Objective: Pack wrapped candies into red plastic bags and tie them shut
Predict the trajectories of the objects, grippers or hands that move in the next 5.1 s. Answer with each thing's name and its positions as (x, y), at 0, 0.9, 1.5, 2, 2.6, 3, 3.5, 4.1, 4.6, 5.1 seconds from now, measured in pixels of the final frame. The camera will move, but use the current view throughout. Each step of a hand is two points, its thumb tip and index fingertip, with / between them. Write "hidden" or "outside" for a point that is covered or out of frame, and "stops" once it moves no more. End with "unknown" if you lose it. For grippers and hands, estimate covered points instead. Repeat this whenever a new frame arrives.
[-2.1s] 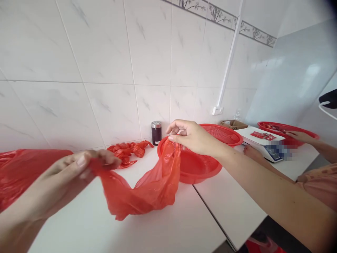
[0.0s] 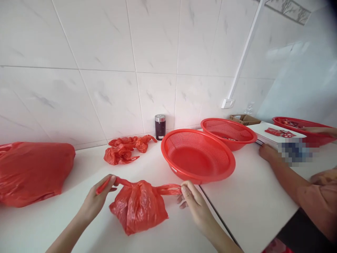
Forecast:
red plastic bag: (138, 206) (144, 221) (139, 217) (140, 220) (141, 238) (147, 242) hidden hidden hidden hidden
left hand: (117, 180)/(121, 187) (130, 187)/(128, 197) (120, 192)/(120, 202) (116, 185)/(123, 183) (102, 188)/(101, 190) (131, 227)/(148, 211) unknown
right hand: (181, 189)/(178, 197) (171, 219)/(160, 195) (171, 215)/(157, 190) (169, 216)/(160, 195) (165, 200)/(173, 217) (174, 188)/(176, 205) (163, 195)/(165, 206) (172, 204)/(173, 212) (153, 169)/(152, 167) (151, 158)/(149, 153)

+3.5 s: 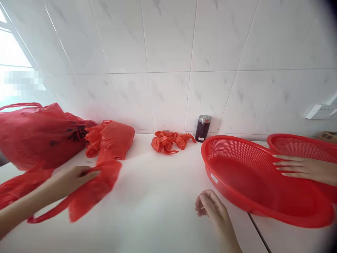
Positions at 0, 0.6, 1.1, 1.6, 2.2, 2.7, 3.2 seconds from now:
red plastic bag: (182, 141) (182, 141) (182, 141) (182, 141) (173, 158) (175, 165) (178, 168)
right hand: (202, 193)/(202, 206) (209, 207)/(209, 215) (192, 165)/(190, 162) (189, 154)/(187, 149) (182, 161)/(180, 160) (208, 174)/(210, 171) (181, 178)/(180, 167)

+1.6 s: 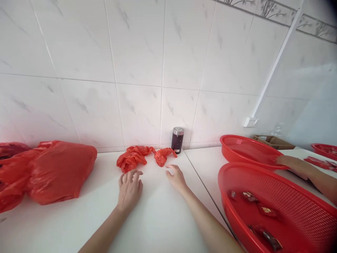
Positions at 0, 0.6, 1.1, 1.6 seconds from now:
red plastic bag: (163, 156) (151, 184) (154, 193) (159, 200)
left hand: (137, 181)/(141, 174) (141, 188)/(152, 187) (124, 183)/(127, 180) (163, 214)/(164, 209)
right hand: (168, 173)/(166, 167) (162, 187)/(160, 185) (190, 195)/(191, 191) (162, 214)/(161, 197)

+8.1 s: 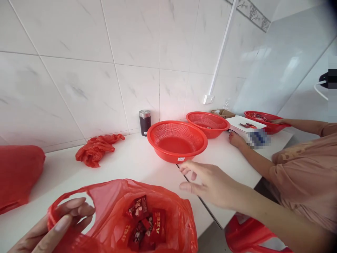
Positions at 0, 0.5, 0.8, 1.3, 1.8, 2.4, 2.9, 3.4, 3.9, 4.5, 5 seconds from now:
red plastic bag: hidden (117, 215) (124, 206) (115, 211) (108, 200) (131, 199) (137, 194) (143, 198) (146, 191) (146, 199) (135, 197)
right hand: (183, 191)/(178, 177) (188, 151)/(180, 151) (158, 136)/(152, 128) (102, 154)/(104, 140) (115, 165)/(115, 160) (133, 171)/(129, 173) (168, 175)/(169, 179) (149, 186)/(154, 184) (154, 179)/(156, 180) (159, 191)/(163, 185) (154, 188)/(165, 188)

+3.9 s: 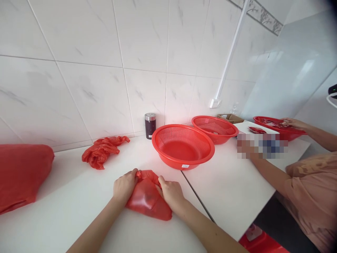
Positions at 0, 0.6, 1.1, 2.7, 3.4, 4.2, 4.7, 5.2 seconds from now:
red plastic bag: (148, 197) (148, 207) (137, 203) hidden hidden hidden hidden hidden
red plastic bag: hidden hidden hidden hidden (119, 143) (148, 164) (149, 173) (130, 149)
red plastic bag: (98, 155) (98, 155) (98, 155) (98, 155) (106, 158) (109, 155) (99, 152) (99, 152)
left hand: (136, 175)/(137, 179) (138, 173)/(132, 185) (119, 178)/(120, 184) (15, 202)/(12, 201) (114, 152)/(119, 150) (88, 146)/(91, 147) (136, 168)/(129, 155) (108, 154)/(103, 148)
right hand: (157, 185)/(159, 186) (162, 199)/(166, 193) (157, 195)/(168, 196) (162, 192)/(164, 193) (155, 181)/(155, 180) (163, 154)/(165, 155) (164, 152)/(161, 153) (177, 149)/(169, 150)

